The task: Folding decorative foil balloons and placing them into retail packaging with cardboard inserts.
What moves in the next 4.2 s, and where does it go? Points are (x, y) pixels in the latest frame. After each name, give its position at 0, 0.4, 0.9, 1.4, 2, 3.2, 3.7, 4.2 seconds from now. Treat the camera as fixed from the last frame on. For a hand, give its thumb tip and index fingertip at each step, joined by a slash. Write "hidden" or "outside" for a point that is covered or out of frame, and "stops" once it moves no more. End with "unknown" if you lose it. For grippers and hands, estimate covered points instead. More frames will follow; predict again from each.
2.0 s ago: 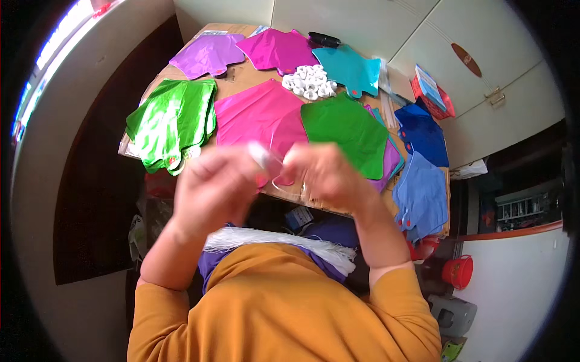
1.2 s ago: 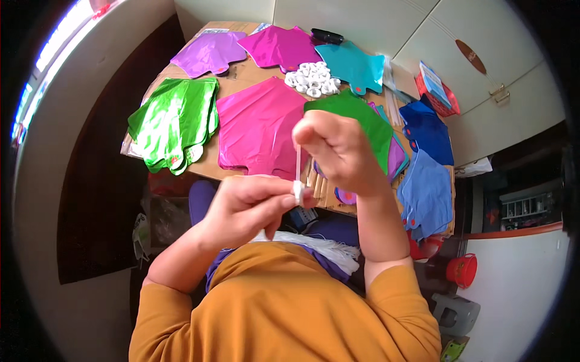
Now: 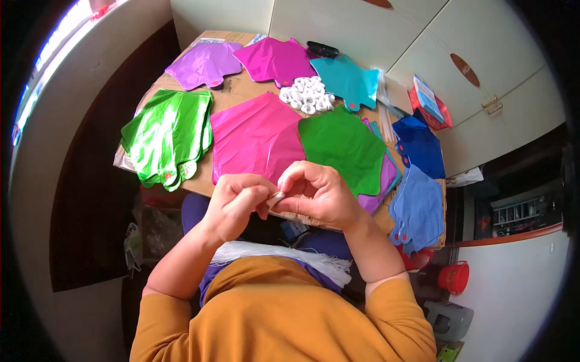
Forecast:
white ribbon coil: (275, 198) (286, 102) (319, 101) hidden hidden hidden hidden hidden
white ribbon coil: hidden hidden hidden hidden hidden hidden (259, 249) (280, 210)
left hand: (263, 189)/(277, 198) (229, 146)/(234, 123) (222, 223)/(230, 217) (227, 234)/(228, 230) (239, 242)/(241, 238) (223, 253)/(223, 251) (251, 251)/(254, 243) (262, 213)/(263, 207)
right hand: (280, 204)/(285, 193) (289, 99)/(291, 101) (322, 102)/(322, 103) (273, 249)/(274, 246) (273, 245)/(275, 244) (263, 252)/(264, 249) (264, 245)/(269, 243) (290, 191)/(265, 199)

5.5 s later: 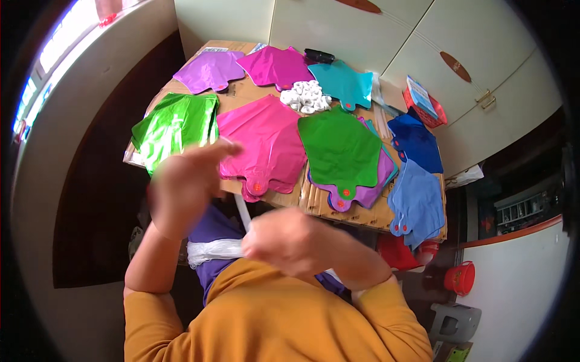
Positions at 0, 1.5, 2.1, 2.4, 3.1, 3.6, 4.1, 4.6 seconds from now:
white ribbon coil: (232, 154) (237, 166) (236, 155) (232, 149) (287, 208) (275, 191) (245, 167) (303, 217)
left hand: (221, 172)/(228, 154) (231, 176)/(244, 168) (239, 173)/(247, 164) (228, 158)/(238, 152) (280, 215)/(286, 212) (265, 197)/(271, 191) (242, 173)/(259, 172) (288, 226)/(304, 220)
right hand: (251, 255)/(255, 253) (268, 230)/(270, 229) (265, 241)/(270, 240) (266, 234)/(271, 234) (287, 166)/(292, 183) (282, 184)/(289, 191) (276, 203)/(282, 205) (302, 156)/(304, 165)

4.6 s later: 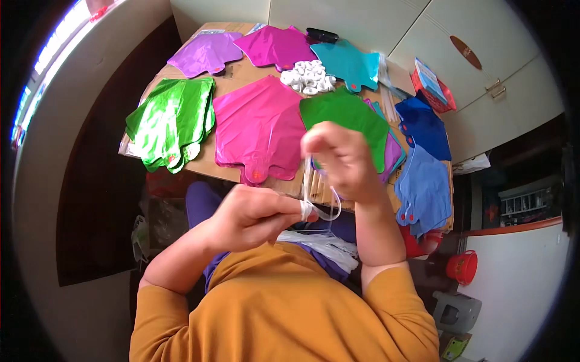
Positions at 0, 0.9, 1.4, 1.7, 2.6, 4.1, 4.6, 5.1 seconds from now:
white ribbon coil: (306, 210) (304, 191) (271, 142) (278, 144) (296, 183) (278, 72) stops
left hand: (290, 220)/(308, 213) (288, 192)/(301, 184) (269, 160)/(284, 152) (273, 156)/(283, 150) (299, 187)/(302, 185) (218, 177)/(224, 164) (229, 228)/(230, 221) (239, 238)/(239, 232)
right hand: (307, 143)/(309, 153) (303, 141)/(306, 147) (285, 173)/(289, 178) (280, 172)/(288, 167) (297, 175)/(300, 170) (281, 66)/(288, 66) (284, 233)/(286, 231) (272, 227)/(274, 226)

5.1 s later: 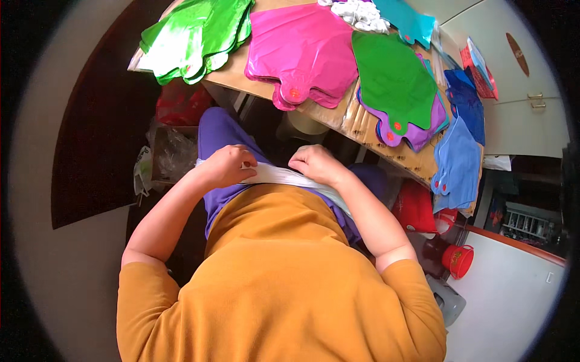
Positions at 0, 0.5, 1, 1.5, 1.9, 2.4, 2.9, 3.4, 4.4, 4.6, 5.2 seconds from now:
white ribbon coil: hidden (278, 163) (301, 134) (329, 141) (311, 63) (355, 120) (327, 55) (236, 7) (350, 98) (287, 20) (301, 22)
left hand: (253, 172)/(253, 166) (264, 165)/(264, 159) (294, 142)/(294, 135) (291, 189)/(290, 181) (285, 45)/(309, 34) (337, 122)/(344, 137) (301, 77)/(311, 66) (259, 17)/(282, 19) (334, 108)/(347, 97) (278, 24)/(300, 22) (297, 47)/(312, 38)
right hand: (291, 165)/(293, 164) (293, 164)/(293, 163) (319, 138)/(298, 126) (363, 154)/(366, 147) (324, 145)/(337, 145) (367, 52)/(369, 57) (374, 142)/(374, 142) (331, 128)/(337, 129) (356, 104)/(368, 111) (313, 138)/(321, 138) (331, 132)/(334, 136)

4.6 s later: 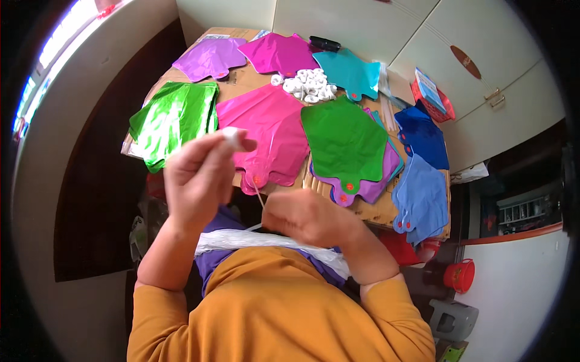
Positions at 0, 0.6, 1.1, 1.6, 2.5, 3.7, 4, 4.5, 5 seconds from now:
white ribbon coil: (233, 138) (244, 136) (283, 192) (274, 163) (263, 145) (291, 187) (292, 184) (339, 94) (340, 93)
left hand: (226, 144)/(241, 139) (244, 156)/(254, 146) (271, 198)/(290, 195) (265, 174)/(277, 167) (256, 146)/(272, 139) (289, 184)/(288, 194) (289, 172)/(291, 178) (276, 161)/(285, 154) (297, 227)/(301, 227)
right hand: (266, 222)/(273, 220) (275, 218)/(280, 218) (293, 165)/(296, 167) (287, 199)/(293, 198) (274, 184)/(284, 181) (296, 199)/(298, 178) (295, 188)/(301, 177) (340, 91)/(342, 94) (350, 208)/(355, 175)

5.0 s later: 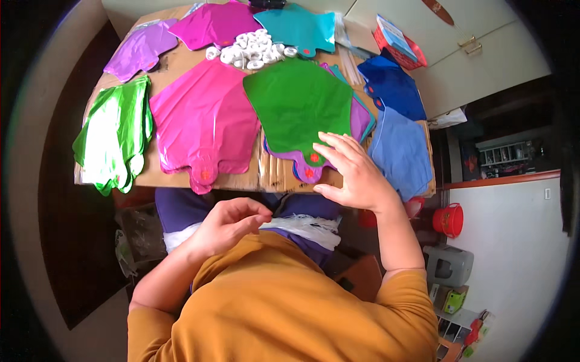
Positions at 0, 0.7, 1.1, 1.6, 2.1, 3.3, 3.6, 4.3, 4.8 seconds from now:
green-topped stack of mixed foil balloons: (300, 106) (306, 106) (290, 158) (304, 159) (311, 167) (315, 155) (316, 152) (308, 154) (313, 154)
left hand: (263, 218)/(268, 215) (283, 188)/(301, 193) (301, 205)/(316, 207) (305, 209)/(307, 210) (299, 233)/(308, 216) (309, 207)/(309, 210) (309, 209)/(309, 213) (315, 209)/(318, 210) (314, 202)/(314, 204)
right hand: (320, 184)/(321, 146) (334, 150)/(335, 143) (318, 248)/(312, 209) (367, 185)/(371, 183) (350, 143)/(344, 137) (327, 94)/(327, 99) (334, 105)/(330, 106) (306, 89)/(326, 96) (310, 87)/(315, 94)

